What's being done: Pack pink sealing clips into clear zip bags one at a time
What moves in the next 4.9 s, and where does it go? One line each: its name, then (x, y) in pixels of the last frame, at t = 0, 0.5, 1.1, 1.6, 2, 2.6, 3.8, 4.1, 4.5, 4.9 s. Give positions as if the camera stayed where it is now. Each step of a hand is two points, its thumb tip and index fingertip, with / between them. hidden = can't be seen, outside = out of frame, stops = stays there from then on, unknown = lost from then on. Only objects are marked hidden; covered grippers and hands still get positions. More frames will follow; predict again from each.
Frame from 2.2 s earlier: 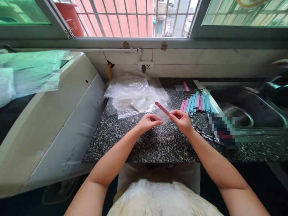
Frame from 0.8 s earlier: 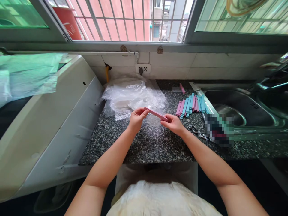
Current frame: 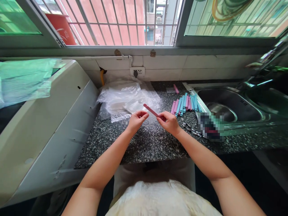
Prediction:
pink sealing clip: (152, 112) (158, 103) (168, 93) (175, 87) (175, 86) (176, 87) stops
small clear zip bag: (151, 118) (156, 108) (164, 99) (171, 89) stops
left hand: (150, 115)/(147, 115) (154, 108)/(151, 110) (163, 96)/(161, 98) (170, 90)/(170, 92) (168, 89)/(168, 90) (171, 89)/(171, 90) (155, 85)/(154, 86) (138, 94)/(137, 96) (134, 110)/(134, 112) (137, 109)/(135, 109)
right hand: (158, 118)/(158, 119) (162, 111)/(162, 112) (171, 99)/(171, 100) (176, 91)/(177, 91) (174, 91)/(177, 91) (176, 89)/(178, 88) (167, 92)/(169, 94) (153, 105)/(155, 107) (149, 111)/(150, 111) (144, 111)/(147, 106)

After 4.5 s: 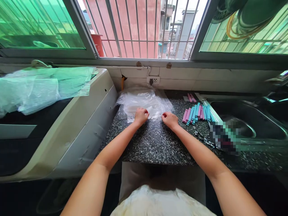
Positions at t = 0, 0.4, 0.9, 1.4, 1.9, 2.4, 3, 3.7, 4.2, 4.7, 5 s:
small clear zip bag: (155, 115) (155, 115) (155, 114) (158, 114) (164, 115) (165, 122) (165, 125) stops
left hand: (148, 113)/(148, 115) (151, 113)/(149, 112) (151, 112)/(151, 113) (154, 110)/(153, 112) (160, 116)/(156, 117) (165, 119)/(164, 119) stops
right hand: (162, 116)/(162, 115) (157, 115)/(160, 111) (158, 116)/(160, 113) (161, 112)/(164, 114) (169, 116)/(170, 118) (168, 123)/(169, 125) (167, 120)/(168, 122) stops

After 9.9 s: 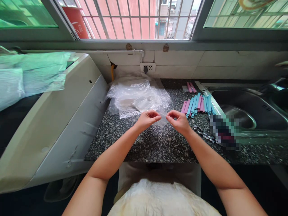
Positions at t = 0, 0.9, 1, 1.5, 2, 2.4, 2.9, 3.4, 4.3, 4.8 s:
small clear zip bag: (162, 118) (166, 116) (164, 119) (156, 117) (156, 115) (155, 115) stops
pink sealing clip: (187, 107) (187, 107) (187, 107) (187, 107) (187, 107) (187, 107) (187, 107) (186, 106) (186, 104) (183, 98)
left hand: (162, 118)/(159, 118) (161, 117)/(158, 119) (161, 117)/(159, 117) (156, 109)/(152, 111) (155, 109)/(152, 110) stops
right hand: (166, 116)/(167, 118) (171, 112)/(172, 114) (168, 115)/(169, 117) (159, 123)/(161, 124) (158, 122)/(160, 125) (170, 110)/(171, 113) (183, 108)/(188, 106) (185, 108)/(190, 106) (188, 107)/(190, 107) (185, 102)/(185, 102)

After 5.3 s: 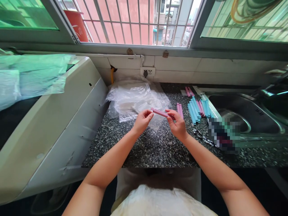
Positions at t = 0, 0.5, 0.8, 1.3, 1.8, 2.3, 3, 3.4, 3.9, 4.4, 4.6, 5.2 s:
pink sealing clip: (161, 113) (159, 115) (161, 115) (161, 115) (159, 117) (160, 118) (163, 120) stops
left hand: (155, 114)/(153, 116) (157, 114)/(154, 116) (160, 117)/(159, 117) (155, 115)/(155, 116) (152, 110)/(152, 118) (154, 110)/(152, 119) (157, 113)/(155, 121) stops
right hand: (168, 117)/(166, 115) (165, 119)/(164, 117) (166, 119)/(165, 117) (165, 120)/(164, 119) (164, 122)/(163, 121) stops

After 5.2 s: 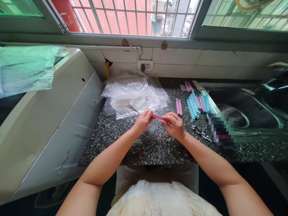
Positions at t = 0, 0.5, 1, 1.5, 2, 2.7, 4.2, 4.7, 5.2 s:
small clear zip bag: (154, 123) (154, 123) (154, 124) (154, 123) (154, 122) (154, 122) (145, 116) stops
pink sealing clip: (159, 118) (159, 117) (159, 117) (159, 117) (159, 117) (160, 117) (166, 112) (165, 110) (166, 109)
left hand: (155, 109)/(154, 117) (154, 109)/(154, 117) (154, 109)/(153, 117) (154, 108)/(154, 117) (155, 108)/(153, 117) (155, 108)/(152, 118) (144, 101)/(143, 109) (140, 100)/(140, 106) (140, 101)/(141, 108)
right hand: (163, 121)/(162, 119) (163, 120)/(162, 118) (163, 120)/(162, 118) (163, 120)/(162, 118) (162, 119)/(162, 117) (163, 119)/(163, 117) (175, 113)/(176, 112) (178, 112)/(178, 111) (177, 111)/(178, 109)

